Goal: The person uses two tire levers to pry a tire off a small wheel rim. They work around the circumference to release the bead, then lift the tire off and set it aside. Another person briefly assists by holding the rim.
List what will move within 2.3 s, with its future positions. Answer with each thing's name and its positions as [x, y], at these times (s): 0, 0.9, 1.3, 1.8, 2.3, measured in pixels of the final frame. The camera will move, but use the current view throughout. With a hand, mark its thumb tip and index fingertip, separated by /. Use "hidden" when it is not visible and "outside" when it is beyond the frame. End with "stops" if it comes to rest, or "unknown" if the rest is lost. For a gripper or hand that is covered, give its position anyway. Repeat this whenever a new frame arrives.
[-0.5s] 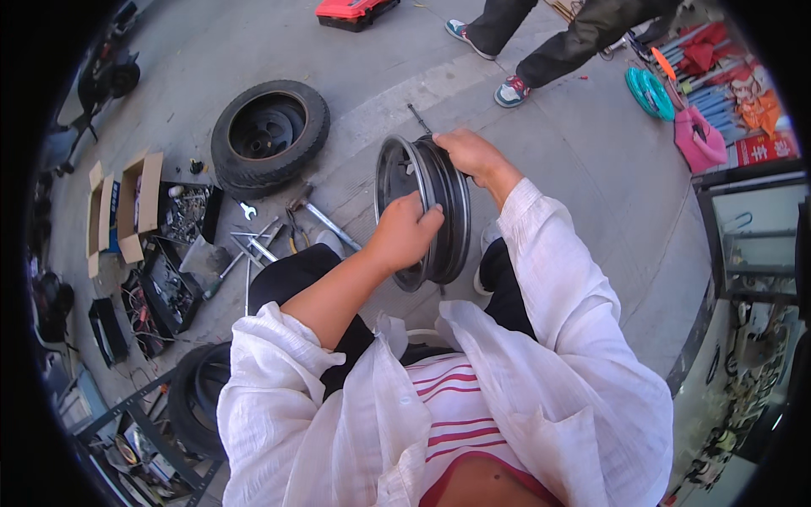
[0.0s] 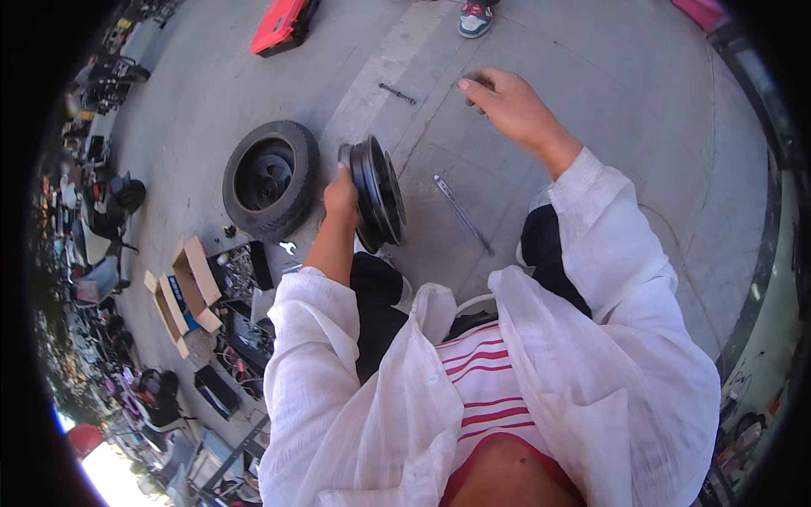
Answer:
left hand: [342, 163]/[358, 179] [349, 173]/[346, 181] [351, 186]/[342, 196] [249, 172]/[285, 156] [326, 157]/[333, 164]
right hand: [463, 82]/[469, 91] [501, 74]/[505, 81] [499, 74]/[503, 78] [606, 54]/[534, 50] [553, 109]/[527, 121]

